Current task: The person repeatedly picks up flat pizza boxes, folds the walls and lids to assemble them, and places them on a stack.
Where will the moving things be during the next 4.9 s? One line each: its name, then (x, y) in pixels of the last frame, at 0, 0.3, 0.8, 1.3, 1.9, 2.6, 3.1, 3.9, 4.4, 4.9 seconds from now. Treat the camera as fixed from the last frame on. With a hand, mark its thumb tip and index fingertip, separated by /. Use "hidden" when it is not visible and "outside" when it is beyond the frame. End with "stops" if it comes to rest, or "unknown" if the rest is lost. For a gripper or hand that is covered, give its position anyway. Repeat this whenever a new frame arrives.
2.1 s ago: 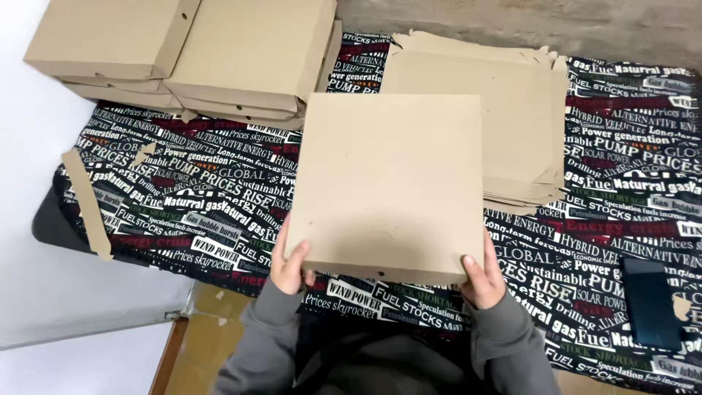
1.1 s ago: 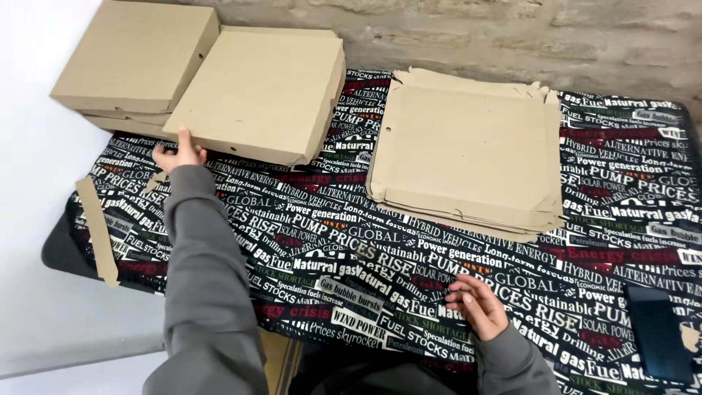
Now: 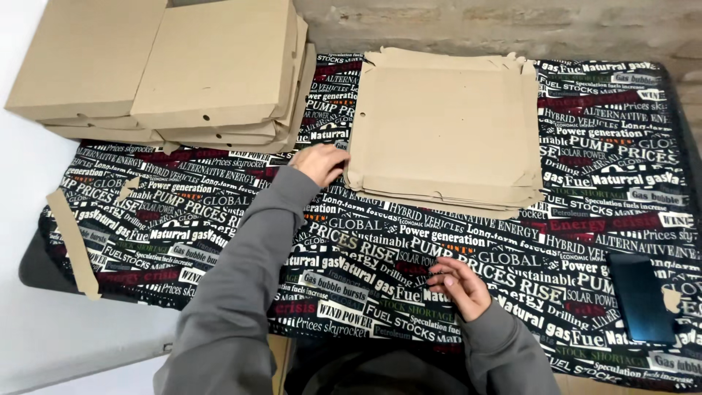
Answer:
brown cardboard pizza box lid: (444, 126) (447, 129) (446, 118) (443, 123) (433, 112) (438, 120) (422, 129) (414, 144) (417, 143) (419, 151)
left hand: (341, 169)/(349, 157) (345, 175)/(356, 168) (349, 156)/(354, 154) (365, 172)/(370, 173) (372, 183)/(370, 174) (370, 184)/(365, 172) (339, 168)/(342, 152) (332, 178)/(334, 171) (344, 176)/(344, 151) (344, 192)/(344, 185)
right hand: (448, 280)/(441, 259) (450, 279)/(442, 259) (449, 280)/(443, 259) (435, 191)/(446, 173) (426, 183)/(431, 181) (422, 187)/(427, 172) (445, 176)/(448, 183) (423, 205)/(413, 199) (423, 203)/(413, 197) (447, 207)/(439, 189)

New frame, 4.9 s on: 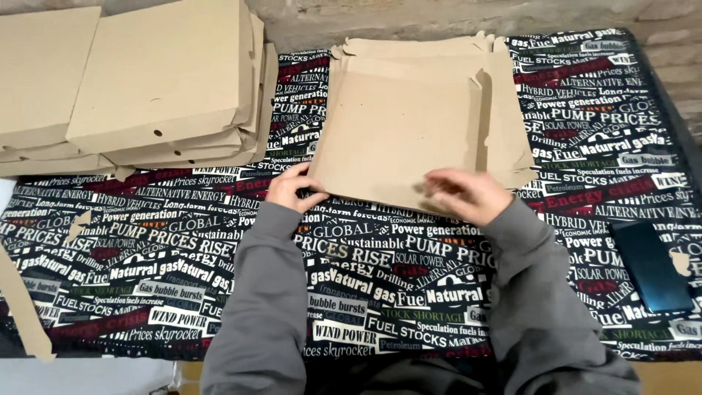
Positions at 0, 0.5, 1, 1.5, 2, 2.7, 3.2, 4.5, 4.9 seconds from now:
brown cardboard pizza box lid: (400, 134) (385, 187) (396, 229) (394, 227) (394, 233) (275, 140) (157, 72) stops
brown cardboard pizza box base: hidden (436, 105) (436, 105) (436, 105) (436, 105) (436, 105) (436, 105) (427, 109) (419, 118)
left hand: (324, 195)/(322, 187) (306, 262)/(305, 260) (310, 319)/(309, 312) (310, 317)/(309, 310) (311, 316)/(309, 303) (191, 258)/(184, 255) (81, 162)/(58, 145) (334, 181)/(339, 164) (340, 176)/(343, 173)
right hand: (437, 196)/(425, 177) (475, 149)/(489, 137) (478, 145)/(484, 155) (489, 138)/(493, 135) (476, 142)/(459, 140) (511, 133)/(467, 137) (470, 141)/(446, 145) (437, 168)/(434, 161) (421, 179)/(416, 173)

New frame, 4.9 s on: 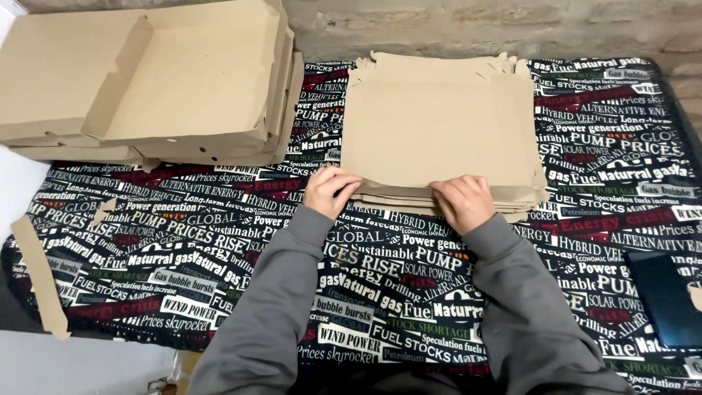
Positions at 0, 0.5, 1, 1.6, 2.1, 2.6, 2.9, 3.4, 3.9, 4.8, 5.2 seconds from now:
brown cardboard pizza box base: (441, 132) (447, 132) (386, 131) (385, 131) (388, 135) (390, 135) (388, 135) (388, 138) (399, 164) (408, 236) (410, 237)
left hand: (358, 182)/(361, 180) (371, 189)/(364, 180) (300, 165)/(299, 154) (421, 222)/(422, 217) (417, 215)/(410, 219) (414, 213)/(410, 220) (413, 216)/(407, 228) (414, 215)/(408, 222) (438, 259)/(425, 256) (310, 158)/(315, 145) (314, 166)/(319, 161)
right hand: (437, 192)/(433, 185) (431, 197)/(425, 188) (471, 181)/(466, 172) (436, 202)/(433, 199) (428, 204)/(427, 200) (427, 205)/(426, 201) (425, 203)/(423, 197) (426, 203)/(422, 188) (487, 168)/(504, 154) (483, 187)/(483, 160) (481, 186)/(483, 159)

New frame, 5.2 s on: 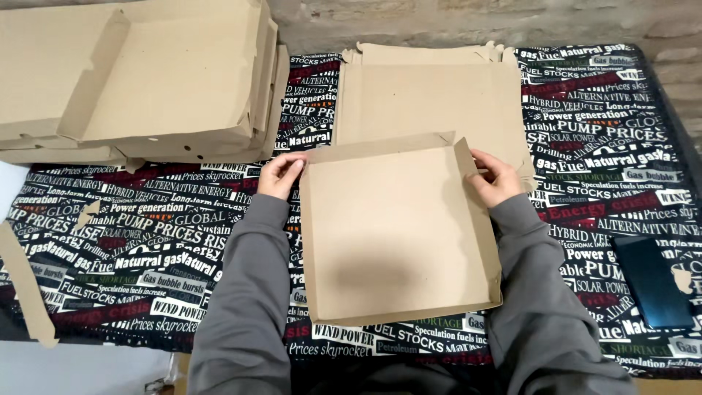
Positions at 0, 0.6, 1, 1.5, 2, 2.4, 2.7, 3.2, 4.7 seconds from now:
brown cardboard pizza box lid: (171, 69) (171, 69) (171, 69) (171, 69) (171, 69) (174, 69) (245, 53) (511, 127) (399, 222)
brown cardboard pizza box base: (397, 230) (405, 222) (408, 205) (399, 176) (395, 177) (407, 175) (414, 179) hidden hidden
left hand: (300, 161)/(305, 156) (310, 174)/(300, 148) (323, 199)/(317, 176) (317, 168)/(315, 161) (259, 130)/(226, 106) (234, 108)/(237, 97) (246, 148)/(216, 123) (310, 259)/(281, 221) (318, 246)/(311, 246)
right hand: (469, 177)/(470, 150) (480, 171)/(485, 146) (492, 149)/(491, 147) (472, 171)/(471, 143) (457, 179)/(456, 151) (475, 160)/(483, 140) (505, 150)/(510, 139) (594, 259)/(566, 217) (478, 234)/(479, 227)

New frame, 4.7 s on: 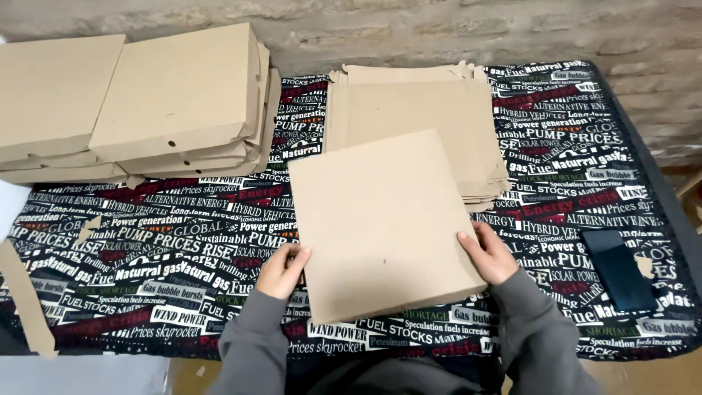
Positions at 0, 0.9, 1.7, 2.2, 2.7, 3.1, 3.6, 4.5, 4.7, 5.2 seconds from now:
brown cardboard pizza box lid: (384, 223) (382, 240) (403, 189) (278, 98) (13, 115) (10, 93) (32, 85) stops
left hand: (310, 250)/(303, 252) (290, 185)/(288, 189) (320, 228)/(318, 194) (195, 193)/(187, 165) (73, 147)/(27, 181) (67, 140)/(16, 143) (161, 129)/(106, 147) (351, 205)/(340, 190) (344, 179)/(342, 182) (340, 173)/(345, 175)
right hand: (458, 233)/(460, 228) (425, 172)/(438, 176) (480, 155)/(490, 155) (460, 175)/(454, 166) (442, 185)/(439, 177) (438, 189)/(438, 179) (434, 190)/(434, 180) (431, 194)/(429, 186) (432, 193)/(430, 185) (428, 203)/(429, 175)

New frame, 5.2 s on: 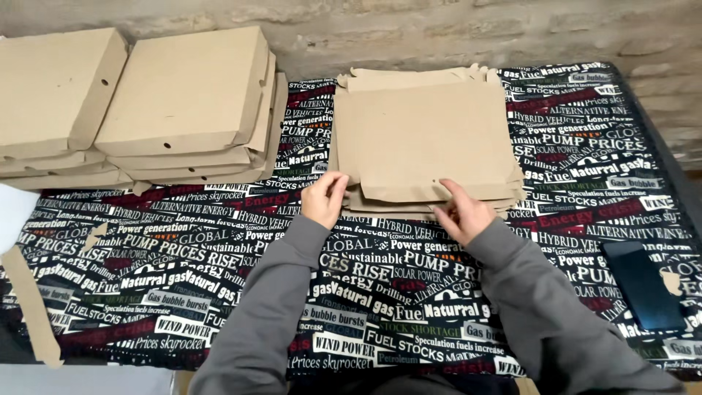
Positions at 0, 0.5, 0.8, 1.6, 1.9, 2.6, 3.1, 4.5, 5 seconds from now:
brown cardboard pizza box blank: (426, 137) (407, 129) (409, 137) (410, 138) (409, 137) (340, 88) (180, 97) stops
brown cardboard pizza box blank: hidden hidden hidden hidden hidden (407, 157) (407, 157) (440, 135) (432, 136)
left hand: (348, 180)/(352, 182) (346, 191)/(344, 186) (353, 200)/(352, 194) (366, 209)/(356, 194) (355, 205)/(349, 198) (266, 181)/(261, 181) (102, 170)/(86, 161) (351, 213)/(345, 196) (349, 195)/(348, 194)
right hand: (437, 211)/(439, 182) (423, 173)/(429, 173) (413, 191)/(421, 189) (406, 197)/(411, 195) (407, 198)/(410, 185) (395, 216)/(394, 210) (395, 212)/(392, 207) (408, 197)/(405, 191) (410, 197)/(406, 192)

